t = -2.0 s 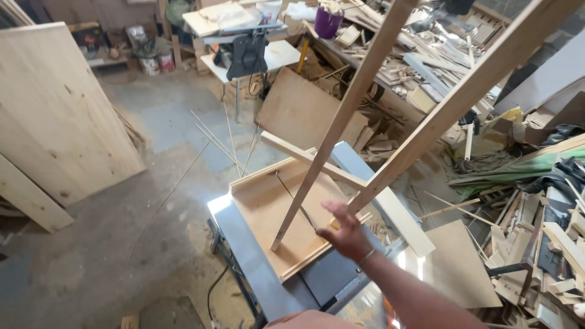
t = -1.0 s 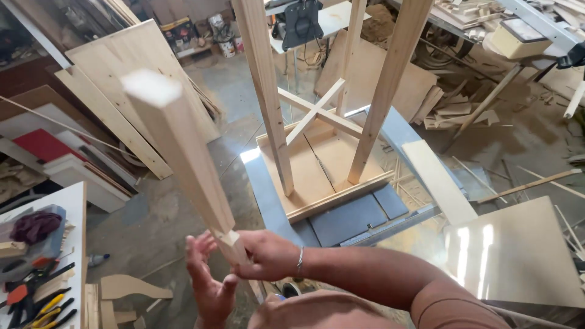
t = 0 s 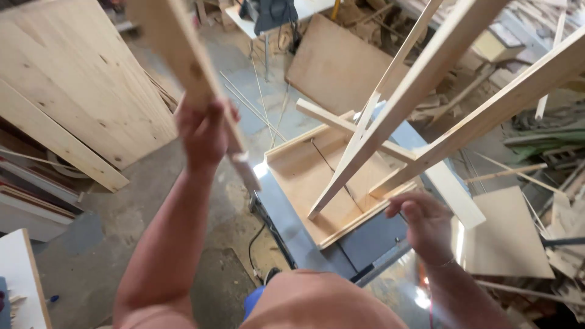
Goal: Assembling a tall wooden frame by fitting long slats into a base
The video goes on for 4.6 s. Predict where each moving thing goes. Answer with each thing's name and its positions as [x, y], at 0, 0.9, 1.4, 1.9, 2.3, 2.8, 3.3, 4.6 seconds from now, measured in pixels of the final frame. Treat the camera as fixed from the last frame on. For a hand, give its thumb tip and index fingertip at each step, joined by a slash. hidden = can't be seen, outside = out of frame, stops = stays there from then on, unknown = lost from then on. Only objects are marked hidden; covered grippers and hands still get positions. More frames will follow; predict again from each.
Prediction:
long notched wooden slat: [197, 82] [288, 50] [289, 50] [290, 55] [291, 51] [290, 64] [292, 68] [292, 82]
left hand: [219, 95]/[222, 100] [297, 40]/[293, 52] [301, 41]/[292, 56] [303, 43]/[296, 54] [302, 43]/[294, 56] [301, 64]/[295, 73] [300, 62]/[298, 72] [306, 96]/[302, 102]
right hand: [404, 202]/[389, 202] [355, 132]/[361, 119] [338, 127]/[338, 119] [339, 126]/[337, 124] [340, 128]/[339, 128] [338, 131]/[339, 130] stops

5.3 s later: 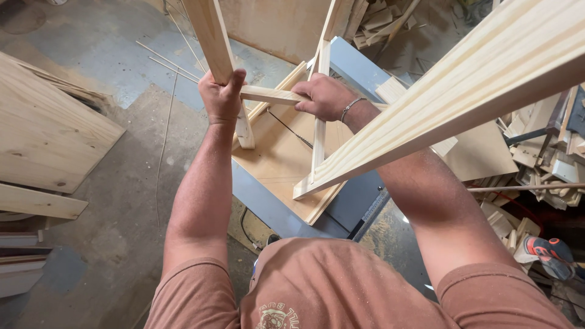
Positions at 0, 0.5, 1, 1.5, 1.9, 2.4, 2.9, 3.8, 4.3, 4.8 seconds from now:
long notched wooden slat: [218, 55] [219, 58] [219, 60] [217, 37] [224, 34] [227, 36] [241, 45] stops
left hand: [243, 69]/[240, 80] [246, 73]/[240, 85] [237, 78]/[240, 89] [237, 75]/[236, 92] [244, 76]/[237, 93] [224, 80]/[240, 94] [232, 92]/[250, 100] [250, 107]/[250, 98] [250, 108]/[253, 96] [251, 112]/[252, 104]
right hand: [294, 106]/[299, 101] [298, 109]/[305, 103] [276, 122]/[281, 96] [241, 113]/[258, 97] [247, 107]/[259, 100] [259, 112]/[271, 97] [263, 118]/[279, 104] [258, 111]/[275, 101] [257, 118]/[274, 100] [263, 117]/[271, 101]

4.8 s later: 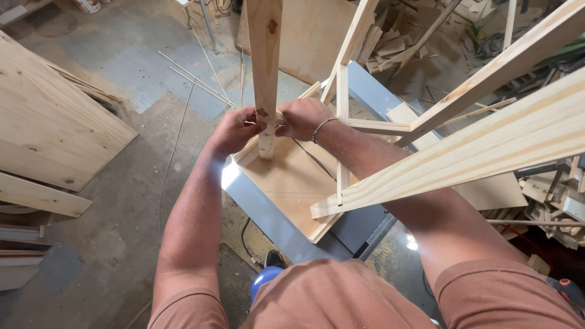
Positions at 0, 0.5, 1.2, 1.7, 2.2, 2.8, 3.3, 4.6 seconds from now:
long notched wooden slat: [265, 66] [267, 65] [274, 79] outside stops
long notched wooden slat: [448, 157] [448, 157] [448, 157] [448, 157] [465, 156] [439, 159] [462, 157] [536, 56]
left hand: [266, 128]/[267, 121] [265, 127]/[267, 117] [270, 129]/[266, 114] [359, 210]/[334, 200] [349, 200]/[341, 213] [340, 196]/[333, 210] [347, 195]/[337, 211] [348, 193]/[341, 201]
right hand: [277, 134]/[286, 119] [285, 127]/[283, 103] [411, 136]/[412, 123] [408, 133]/[404, 122] [407, 139]/[405, 132] [407, 139]/[402, 131] [408, 140]/[403, 131] [404, 130]/[397, 124]

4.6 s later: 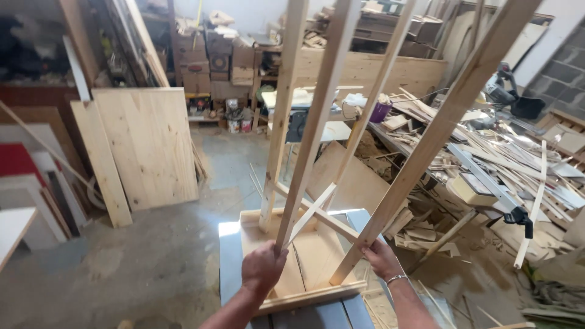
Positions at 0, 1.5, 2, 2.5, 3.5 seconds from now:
long notched wooden slat: [317, 123] [356, 128] [361, 124] [326, 195] [326, 195]
tall wooden frame with cross brace: [314, 208] [315, 218] [314, 217] [319, 223] [322, 226]
left hand: [285, 249]/[278, 256] [279, 268]/[276, 261] [284, 269]/[289, 244] [280, 270]/[282, 251] [266, 271]/[274, 242]
right hand: [360, 247]/[357, 242] [367, 248]/[371, 245] [365, 247]/[369, 246] [367, 251]/[372, 250] [372, 255]/[386, 256]

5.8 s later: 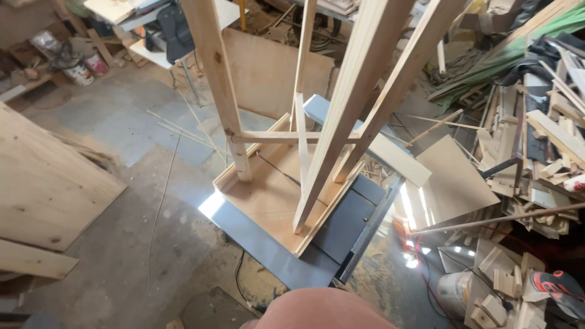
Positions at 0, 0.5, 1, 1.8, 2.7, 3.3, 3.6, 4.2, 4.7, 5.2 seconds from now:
long notched wooden slat: [347, 101] [347, 101] [347, 101] [347, 101] [347, 101] [311, 109] [310, 103] [368, 82] [370, 82] [373, 100]
tall wooden frame with cross brace: [302, 137] [302, 137] [302, 137] [302, 137] [302, 137] [308, 129] [307, 131] [318, 128] [291, 135] [293, 135]

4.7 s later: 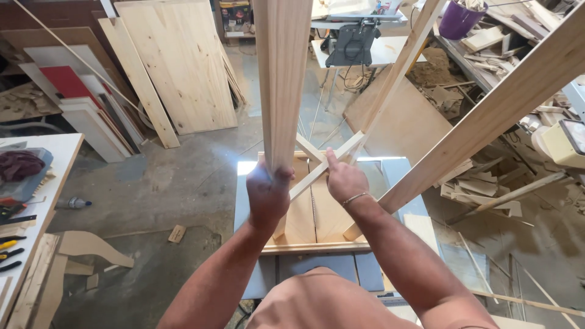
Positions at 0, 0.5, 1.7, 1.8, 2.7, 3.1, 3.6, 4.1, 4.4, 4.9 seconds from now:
long notched wooden slat: [285, 86] [285, 86] [285, 86] [285, 86] [287, 25] [282, 37] [261, 64] [236, 65] [138, 99] [23, 261]
long notched wooden slat: [282, 105] [263, 115] [250, 104] [241, 100] [274, 17] [269, 32] [247, 56] [220, 61] [119, 97] outside
tall wooden frame with cross brace: [327, 163] [328, 164] [327, 164] [327, 165] [325, 167] [325, 167] [324, 171] [320, 174] [316, 174] [323, 174]
left hand: [285, 168]/[287, 174] [261, 158]/[286, 173] [263, 149]/[282, 119] [262, 128]/[269, 106] [295, 53]/[272, 52] [290, 52]/[280, 45] [266, 45]/[260, 43] [243, 45]/[238, 41] [145, 90]/[127, 84] outside
right hand: [330, 176]/[329, 150] [329, 175]/[328, 153] [329, 175]/[326, 154] [329, 175]/[326, 154] [329, 173]/[326, 154] [332, 171]/[324, 154] [331, 175]/[322, 156] [329, 178]/[319, 159] [322, 181]/[314, 161] [322, 189]/[318, 170]

